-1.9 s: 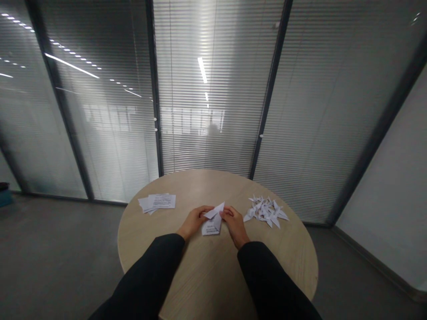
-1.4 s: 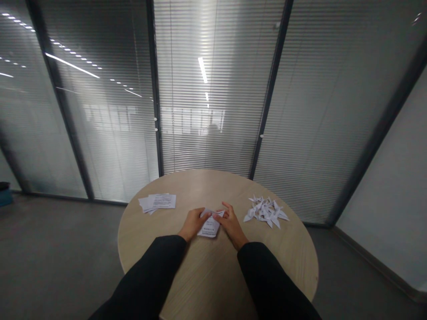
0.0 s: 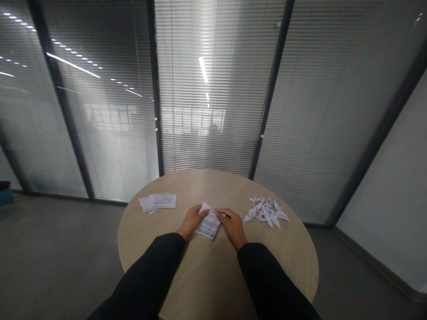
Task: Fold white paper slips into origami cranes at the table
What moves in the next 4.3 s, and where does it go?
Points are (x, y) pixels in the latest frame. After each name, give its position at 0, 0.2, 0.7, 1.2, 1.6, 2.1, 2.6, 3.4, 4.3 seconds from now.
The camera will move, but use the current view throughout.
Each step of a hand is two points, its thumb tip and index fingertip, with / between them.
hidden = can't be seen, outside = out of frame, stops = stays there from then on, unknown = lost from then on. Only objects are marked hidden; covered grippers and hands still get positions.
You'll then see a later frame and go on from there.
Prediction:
white printed paper slip: (209, 222) (209, 222) (208, 224) (210, 219) (208, 217) (209, 207) (212, 210) (214, 216) (214, 220)
left hand: (211, 211)/(210, 213) (210, 210)/(210, 213) (212, 215)/(209, 215) (212, 219)/(210, 212) (208, 215)/(206, 209) (208, 211)/(202, 198) (208, 212)/(207, 205) (207, 206)/(211, 212) (211, 213)/(212, 212)
right hand: (217, 213)/(214, 210) (216, 214)/(213, 210) (215, 214)/(212, 213) (218, 212)/(216, 210) (218, 213)/(216, 210) (222, 209)/(221, 203) (219, 212)/(217, 208) (225, 215)/(217, 212) (216, 212)/(214, 211)

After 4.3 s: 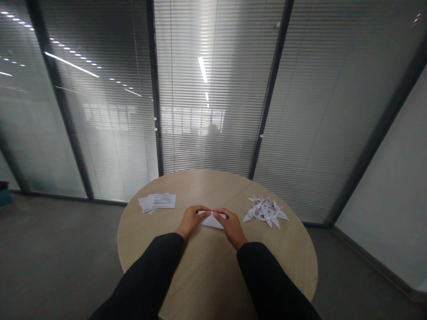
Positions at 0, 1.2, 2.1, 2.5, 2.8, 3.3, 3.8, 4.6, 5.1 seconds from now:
white printed paper slip: (213, 220) (211, 214) (213, 221) (211, 228) (203, 217) (202, 220) (207, 211) (209, 218) (212, 212)
left hand: (210, 213)/(211, 212) (209, 210)/(204, 198) (205, 203)/(205, 211) (212, 216)/(208, 216) (204, 205)/(201, 207) (200, 203)/(198, 208) (209, 207)/(207, 198) (214, 217)/(211, 211) (208, 211)/(211, 210)
right hand: (215, 212)/(213, 211) (216, 213)/(215, 211) (215, 213)/(214, 216) (212, 218)/(211, 222) (211, 218)/(211, 224) (210, 221)/(210, 227) (216, 215)/(216, 222) (211, 219)/(212, 211) (220, 213)/(218, 210)

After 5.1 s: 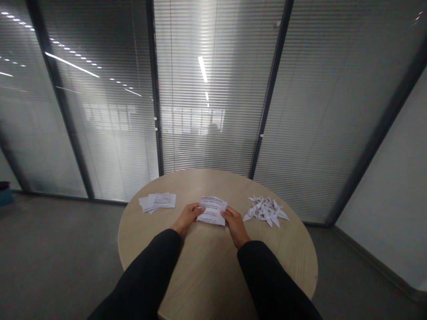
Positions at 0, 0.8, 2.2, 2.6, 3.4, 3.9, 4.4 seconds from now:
white printed paper slip: (211, 211) (211, 220) (210, 207) (209, 207) (207, 211) (206, 216) (207, 216)
left hand: (208, 209)/(210, 209) (210, 214)/(207, 208) (199, 198)/(206, 204) (203, 205)/(207, 206) (206, 210)/(207, 211) stops

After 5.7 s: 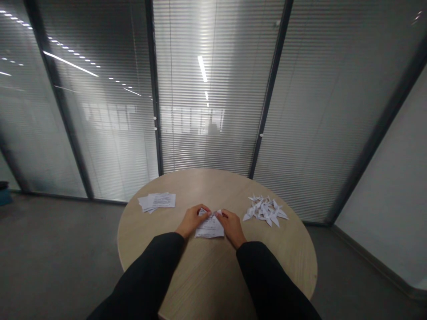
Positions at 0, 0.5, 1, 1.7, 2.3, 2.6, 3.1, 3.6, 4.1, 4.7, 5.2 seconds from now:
white printed paper slip: (210, 226) (211, 226) (213, 228) (215, 230) (215, 229) (218, 226) (218, 231) (216, 231) (213, 226) (209, 223) (208, 219)
left hand: (211, 213)/(210, 213) (210, 214)/(210, 213) (213, 215)/(214, 213) (214, 221)/(216, 213) (215, 221)/(216, 210) (207, 206)/(216, 207) (214, 219)/(216, 217) (215, 217)/(213, 219) (212, 211)/(210, 214) (213, 216)/(211, 210) (210, 210)/(209, 208)
right hand: (216, 213)/(216, 220) (217, 213)/(215, 216) (216, 212)/(214, 217) (217, 210)/(214, 216) (219, 210)/(217, 217) (221, 208)/(218, 213) (216, 212)/(214, 215) (216, 212)/(213, 212) (219, 209)/(214, 209) (214, 212)/(214, 211) (216, 210)/(218, 209)

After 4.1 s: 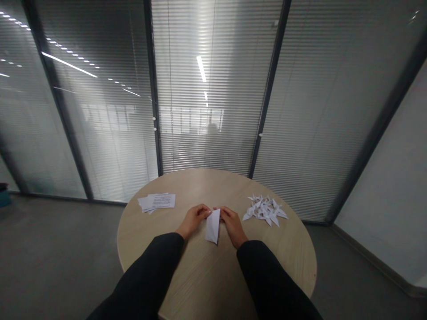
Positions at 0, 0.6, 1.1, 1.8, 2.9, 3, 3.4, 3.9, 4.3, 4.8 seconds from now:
white printed paper slip: (213, 226) (209, 223) (208, 219) (209, 218) (212, 210) (213, 210) (209, 216) (210, 217) (211, 219) (215, 219)
left hand: (212, 211)/(210, 214) (213, 216)/(211, 210) (209, 210)/(209, 208) (209, 210)/(208, 196) (209, 212)/(211, 199) (210, 212)/(211, 200) (209, 211)/(212, 207) (208, 208)/(210, 209) (211, 211)/(213, 207) (212, 214)/(216, 207)

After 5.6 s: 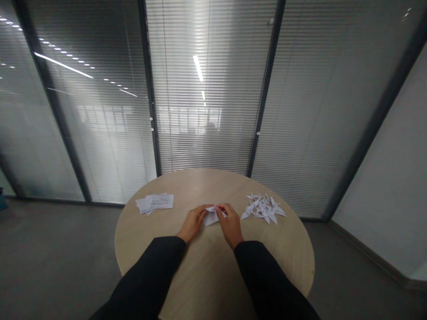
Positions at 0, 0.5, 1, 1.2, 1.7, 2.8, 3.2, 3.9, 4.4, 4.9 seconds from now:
white printed paper slip: (211, 216) (215, 214) (214, 214) (208, 220) (206, 221) (205, 226) (208, 221) (214, 214) (210, 219) (210, 219)
left hand: (208, 211)/(215, 206) (216, 223)/(218, 206) (217, 226)/(214, 203) (210, 212)/(212, 206) (206, 209)/(208, 209) (208, 213)/(210, 205) (210, 214)/(209, 201) (210, 214)/(215, 209) (209, 212)/(207, 219) (209, 214)/(209, 214)
right hand: (218, 208)/(215, 208) (220, 206)/(217, 208) (215, 211)/(213, 205) (213, 213)/(213, 207) (211, 213)/(211, 212) (211, 215)/(210, 218) (214, 213)/(215, 217) (220, 206)/(215, 207) (213, 212)/(212, 211) (213, 213)/(213, 209)

